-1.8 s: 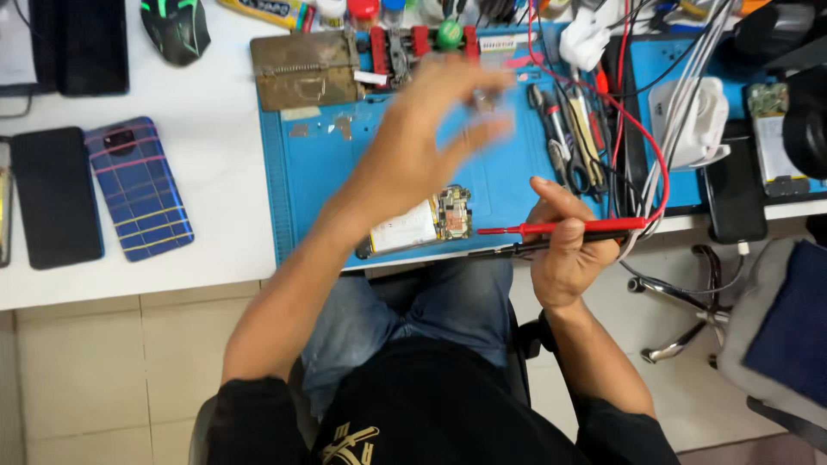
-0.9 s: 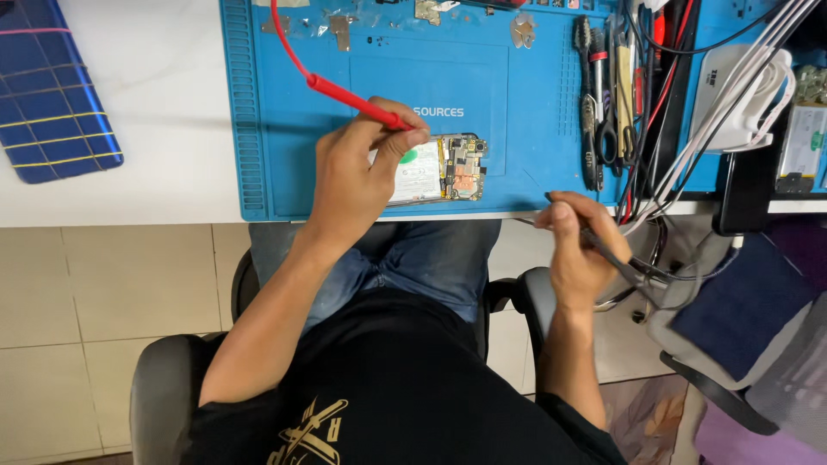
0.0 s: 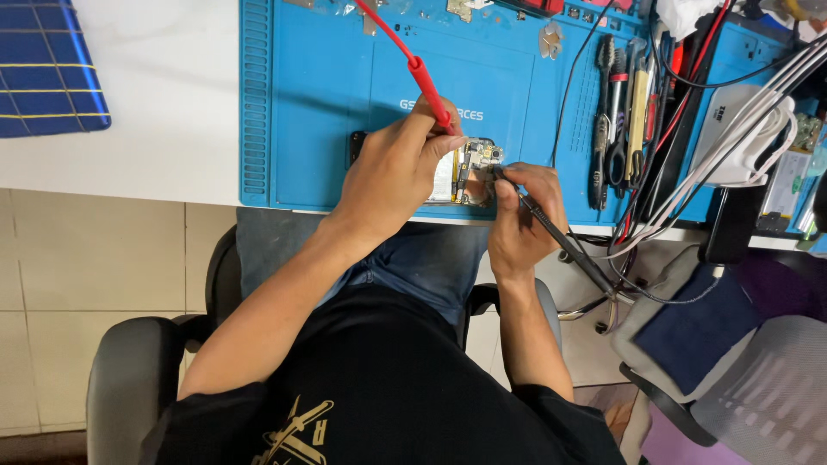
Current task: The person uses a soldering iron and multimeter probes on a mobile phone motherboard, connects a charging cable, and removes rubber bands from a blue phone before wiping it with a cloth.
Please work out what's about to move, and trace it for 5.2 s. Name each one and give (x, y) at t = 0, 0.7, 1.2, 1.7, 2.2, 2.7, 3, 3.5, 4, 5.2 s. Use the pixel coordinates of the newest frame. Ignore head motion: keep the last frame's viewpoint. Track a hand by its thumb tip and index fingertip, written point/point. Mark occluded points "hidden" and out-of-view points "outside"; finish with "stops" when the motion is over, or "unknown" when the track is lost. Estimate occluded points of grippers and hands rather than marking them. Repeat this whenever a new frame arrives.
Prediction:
red multimeter probe: (433, 97) (445, 107) (446, 106) (448, 108) stops
right hand: (504, 178)/(509, 171) (486, 177)/(491, 174) (485, 177)/(490, 174) (486, 172)/(491, 173) (495, 177)/(496, 175) (488, 176)/(494, 175) stops

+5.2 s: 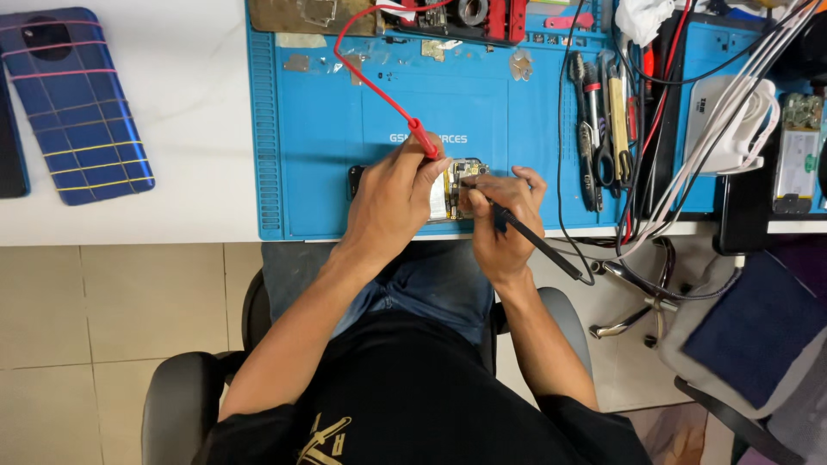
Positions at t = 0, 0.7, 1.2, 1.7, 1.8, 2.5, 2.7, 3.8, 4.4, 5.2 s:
black multimeter probe: (534, 239) (540, 235) (548, 223) (540, 237) (539, 236) (537, 238) (540, 238) stops

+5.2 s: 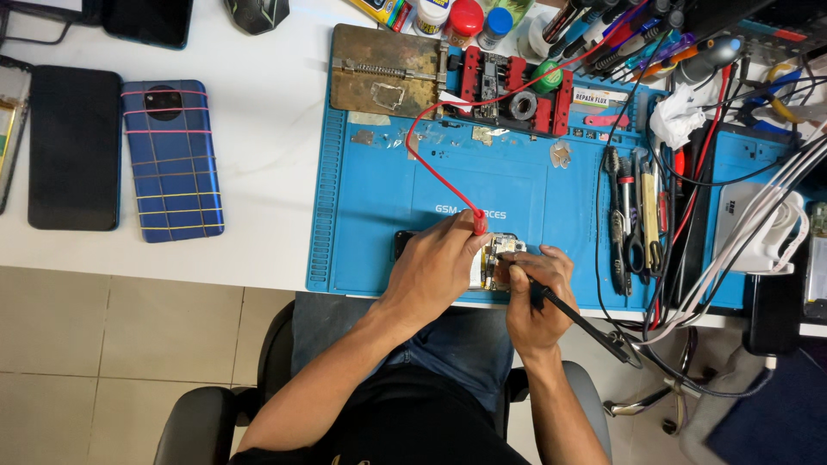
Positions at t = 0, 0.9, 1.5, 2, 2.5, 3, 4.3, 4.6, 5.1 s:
red multimeter probe: (479, 225) (474, 224) (469, 226) (476, 222) (473, 225) (457, 221) (467, 224) stops

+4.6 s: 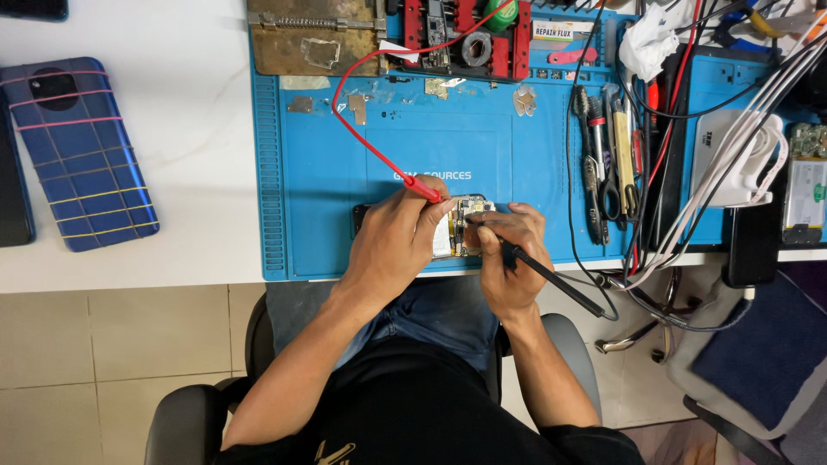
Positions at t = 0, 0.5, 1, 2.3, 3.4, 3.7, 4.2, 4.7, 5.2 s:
red multimeter probe: (425, 191) (426, 191) (428, 193) (425, 198) (433, 204) (433, 207) (433, 204) (433, 198) (430, 192)

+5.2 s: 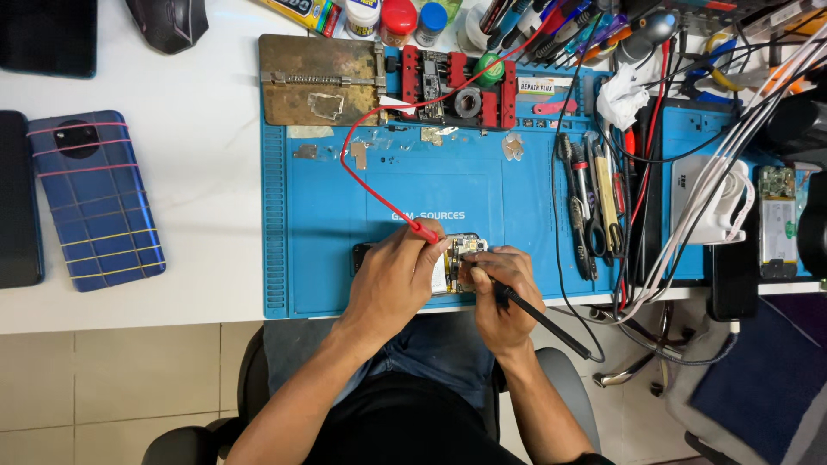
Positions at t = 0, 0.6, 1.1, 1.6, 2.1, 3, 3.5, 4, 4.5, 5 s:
red multimeter probe: (426, 234) (428, 229) (421, 226) (414, 225) (411, 239) hidden hidden hidden hidden hidden
black multimeter probe: (539, 316) (533, 306) (523, 302) (516, 301) (532, 316) (578, 346) (555, 338) stops
opened phone with exposed motherboard and battery: (423, 267) (423, 267) (423, 267) (423, 267) (423, 267) (418, 271) (427, 337) (417, 361) (420, 363) (408, 373)
left hand: (447, 240)/(445, 234) (446, 244)/(441, 238) (450, 243)/(445, 233) (447, 248)/(440, 241) (450, 254)/(446, 246) (442, 297)/(431, 241) (439, 343)/(425, 309) (422, 365)/(411, 336) (423, 366)/(414, 336) (386, 351)/(398, 353)
right hand: (475, 265)/(475, 268) (472, 268)/(476, 270) (474, 274)/(478, 277) (482, 283)/(481, 282) (494, 289)/(492, 284) (571, 371)/(583, 396) (479, 310)/(495, 277) (454, 318)/(455, 312) (455, 318)/(451, 317) (440, 331)/(438, 329)

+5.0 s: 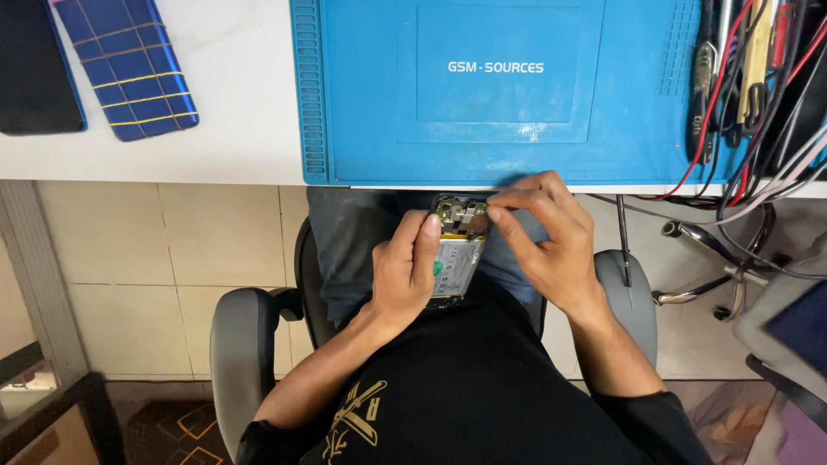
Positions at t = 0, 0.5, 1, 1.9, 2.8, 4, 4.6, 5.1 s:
opened phone with exposed motherboard and battery: (452, 249) (463, 255) (461, 280) (453, 271) (454, 273) (443, 272) (440, 268) (449, 264)
left hand: (430, 225)/(444, 230) (438, 230)/(449, 242) (439, 252)/(453, 216) (438, 252)/(450, 220) (423, 247)/(451, 221) (433, 232)/(451, 228) (424, 227)/(445, 224) (446, 246)/(441, 204)
right hand: (494, 205)/(492, 201) (521, 210)/(530, 197) (503, 246)/(503, 232) (497, 240)/(501, 236) (509, 247)/(518, 246) (486, 240)/(492, 243) (481, 234)/(490, 228) (480, 236)/(486, 232)

